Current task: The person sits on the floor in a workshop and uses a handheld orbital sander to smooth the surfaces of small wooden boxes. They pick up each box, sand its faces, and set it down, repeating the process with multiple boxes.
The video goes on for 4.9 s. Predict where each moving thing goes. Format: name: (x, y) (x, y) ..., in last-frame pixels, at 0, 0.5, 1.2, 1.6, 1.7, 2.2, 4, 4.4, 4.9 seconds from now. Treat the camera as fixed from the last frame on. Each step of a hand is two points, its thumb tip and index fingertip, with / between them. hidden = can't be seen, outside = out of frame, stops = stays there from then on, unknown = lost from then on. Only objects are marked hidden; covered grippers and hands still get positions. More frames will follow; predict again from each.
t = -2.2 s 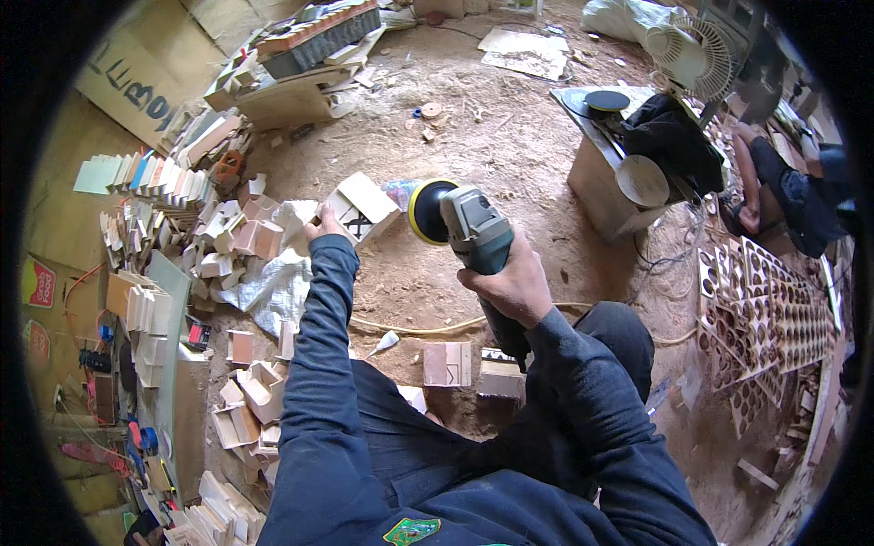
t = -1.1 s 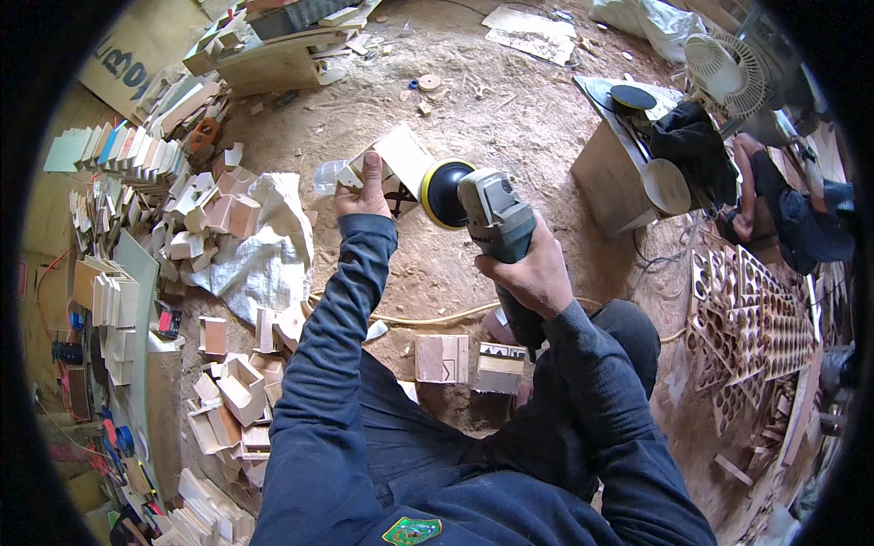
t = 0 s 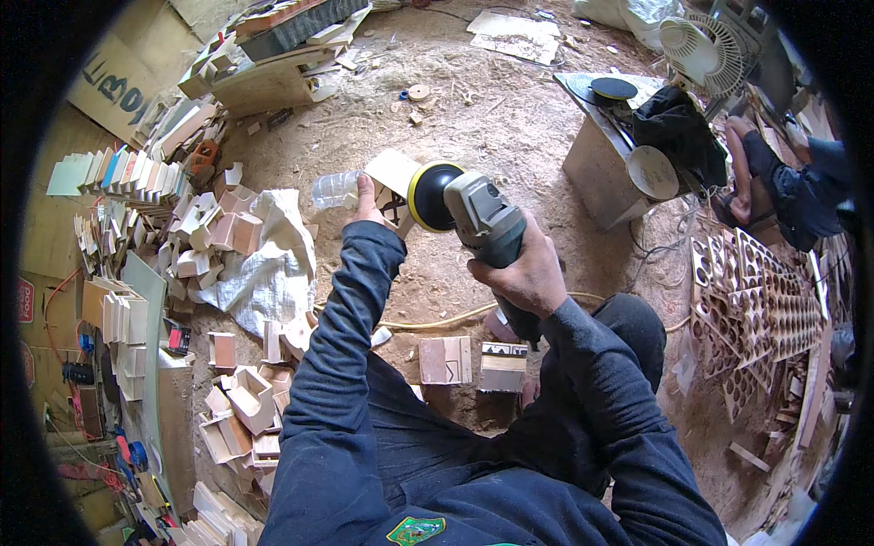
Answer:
handheld sander with yellow disc: (486, 232) (502, 231) (494, 226) (503, 241) (507, 242) (506, 227) (504, 228) (517, 218) (516, 211)
small wooden box with black X mark: (393, 188) (385, 189) (424, 215) (404, 194) (394, 188) (424, 207) (405, 200) (409, 188) (423, 211)
left hand: (354, 171)/(377, 179) (316, 183)/(367, 169) (381, 202)/(415, 193) (350, 189)/(382, 177) (336, 187)/(370, 174) (383, 202)/(408, 194) (360, 176)/(374, 192) (381, 170)/(379, 176) (379, 186)/(395, 194)
right hand: (475, 261)/(497, 222) (491, 262)/(507, 220) (480, 258)/(499, 214) (495, 272)/(513, 232) (497, 271)/(517, 232) (488, 254)/(504, 216) (488, 252)/(504, 213) (498, 246)/(516, 214) (496, 237)/(527, 209)

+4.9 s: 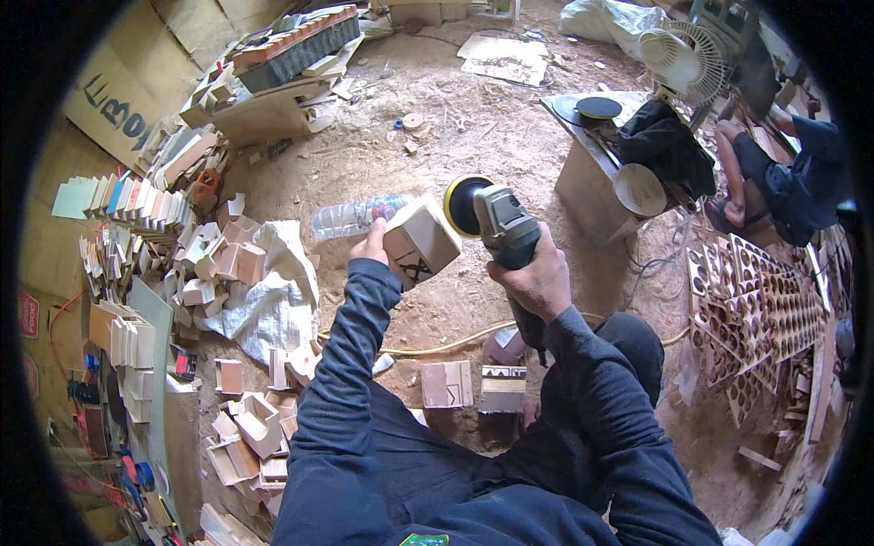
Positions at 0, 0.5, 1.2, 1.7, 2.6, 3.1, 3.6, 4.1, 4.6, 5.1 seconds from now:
handheld sander with yellow disc: (508, 238) (479, 247) (506, 234) (464, 244) (489, 247) (528, 242) (522, 239) (505, 247) (528, 246) (521, 246)
small wooden box with black X mark: (419, 240) (382, 210) (383, 206) (391, 221) (396, 218) (400, 212) (420, 227) (416, 226) (387, 219) (307, 292)
left hand: (376, 218)/(392, 224) (338, 204)/(357, 205) (330, 208)/(356, 192) (347, 211)/(380, 204) (355, 208)/(376, 203) (340, 205)/(370, 191) (371, 212)/(392, 212) (381, 211)/(403, 215) (337, 217)/(366, 215) (270, 254)/(261, 258)
right hand: (489, 264)/(518, 235) (463, 281)/(469, 249) (485, 262)/(497, 233) (450, 276)/(471, 232) (470, 278)/(477, 251) (506, 262)/(517, 240) (501, 266)/(506, 244) (486, 279)/(496, 244) (509, 268)/(533, 244) (511, 268)/(517, 251)

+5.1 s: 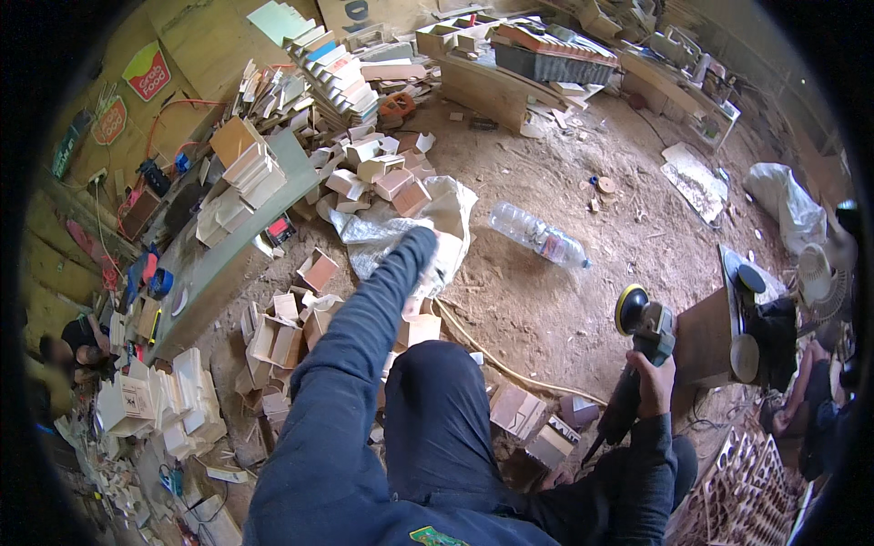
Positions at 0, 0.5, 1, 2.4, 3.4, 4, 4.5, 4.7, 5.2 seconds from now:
handheld sander with yellow disc: (647, 344) (647, 347) (649, 339) (615, 330) (634, 331) (621, 331) (629, 336) (615, 341) (624, 326)
small wooden box with black lettering: (384, 300) (384, 300) (402, 301) (624, 265) (629, 265) (586, 266) (592, 271) (604, 275) (609, 305)
left hand: (434, 203)/(419, 200) (393, 268)/(368, 254) (395, 301)/(373, 271) (558, 221)/(538, 242) (563, 223)/(546, 245) (533, 225)/(537, 242) (526, 218)/(557, 231) (532, 226)/(560, 237) (560, 257)/(582, 267)
right hand: (631, 355)/(641, 345) (633, 355)/(639, 348) (640, 337)/(641, 334) (597, 343)/(622, 324) (614, 342)/(639, 328) (602, 349)/(627, 330) (610, 352)/(634, 337) (599, 360)/(625, 339) (608, 344)/(630, 324)

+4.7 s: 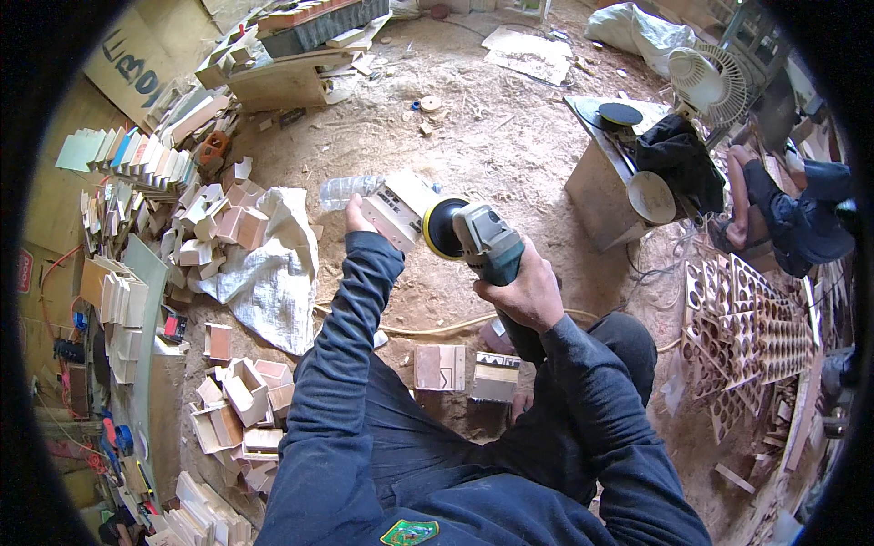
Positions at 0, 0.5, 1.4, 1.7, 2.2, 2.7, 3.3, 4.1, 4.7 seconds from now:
handheld sander with yellow disc: (489, 254) (488, 235) (493, 239) (519, 231) (517, 234) (530, 226) (513, 228) (529, 225) (531, 226)
small wooden box with black lettering: (400, 209) (421, 236) (432, 241) (437, 245) (433, 240) (430, 238) (431, 239) (435, 236) (424, 203)
left hand: (347, 192)/(386, 183) (388, 204)/(422, 198) (393, 198)/(410, 214) (399, 206)/(408, 233) (396, 203)/(404, 225) (385, 202)/(397, 224) (384, 200)/(406, 223) (393, 199)/(411, 223) (398, 197)/(404, 197)
right hand: (481, 283)/(501, 245) (478, 263)/(496, 228) (477, 265)/(498, 227) (502, 249)/(518, 229) (502, 254)/(518, 231) (511, 245)/(542, 227) (495, 253)/(510, 226) (506, 245)/(520, 223) (509, 249)/(528, 222)

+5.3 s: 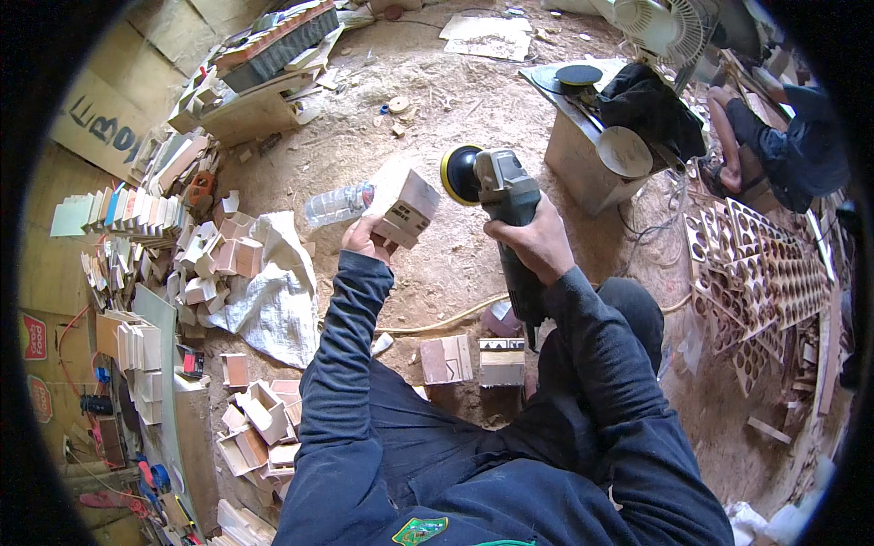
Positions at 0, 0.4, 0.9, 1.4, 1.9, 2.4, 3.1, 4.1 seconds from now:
handheld sander with yellow disc: (508, 201) (465, 220) (501, 209) (470, 211) (499, 220) (504, 221) (515, 236) (451, 230)
small wooden box with black lettering: (404, 206) (376, 199) (376, 192) (384, 197) (384, 202) (279, 289) hidden hidden
small wooden box with reddish-brown face: (236, 370) (236, 370) (236, 370) (236, 370) (236, 370) (236, 370) (227, 372) (293, 197)
left hand: (367, 210)/(381, 208) (347, 194)/(359, 192) (320, 198)/(347, 182) (346, 196)/(368, 187) (332, 199)/(360, 198) (219, 238)/(237, 235) (252, 339)/(238, 354) (288, 198)/(300, 212)
right hand: (489, 227)/(502, 202) (449, 257)/(455, 227) (480, 234)/(487, 211) (452, 243)/(462, 208) (488, 241)/(499, 220) (493, 239)/(497, 225) (512, 262)/(514, 244) (440, 266)/(455, 221)

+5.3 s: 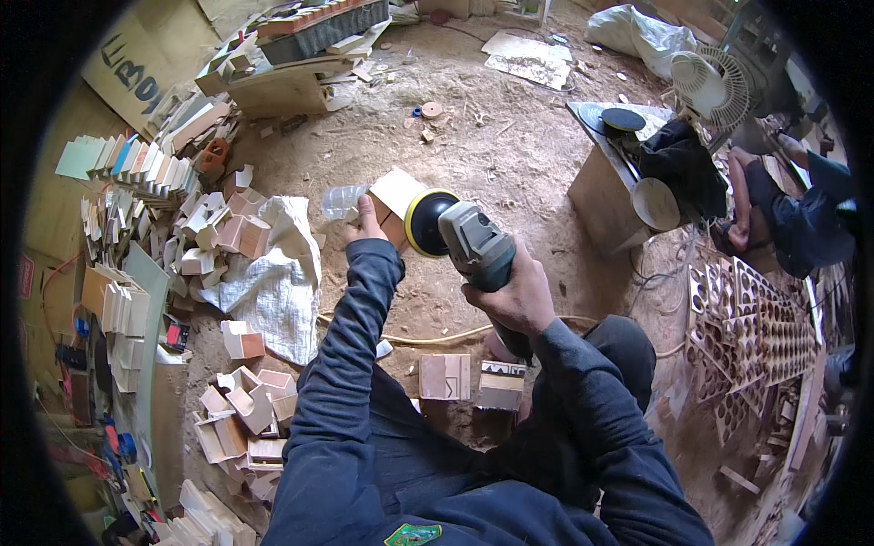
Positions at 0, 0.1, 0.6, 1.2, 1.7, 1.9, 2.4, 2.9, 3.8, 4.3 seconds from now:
handheld sander with yellow disc: (479, 254) (490, 247) (506, 237) (489, 247) (495, 256) (505, 257) (488, 244) (508, 235) (514, 235) (521, 227)
small wooden box with reddish-brown face: (396, 205) (394, 212) (395, 203) (417, 219) (408, 212) (395, 206) (427, 242) (426, 233) (418, 208) (429, 224)
left hand: (356, 190)/(367, 215) (357, 194)/(372, 220) (359, 186)/(372, 198) (379, 210)/(404, 197) (363, 208)/(386, 197) (345, 209)/(376, 193) (388, 212)/(402, 220) (382, 210)/(396, 225) (394, 203)/(398, 202) (381, 203)/(397, 204)
right hand: (473, 285)/(496, 249) (475, 277)/(503, 246) (491, 265)/(509, 237) (477, 277)/(497, 239) (485, 286)/(506, 248) (496, 286)/(516, 252) (480, 274)/(498, 238) (493, 265)/(507, 232) (500, 266)/(519, 232) (500, 256)/(527, 226)

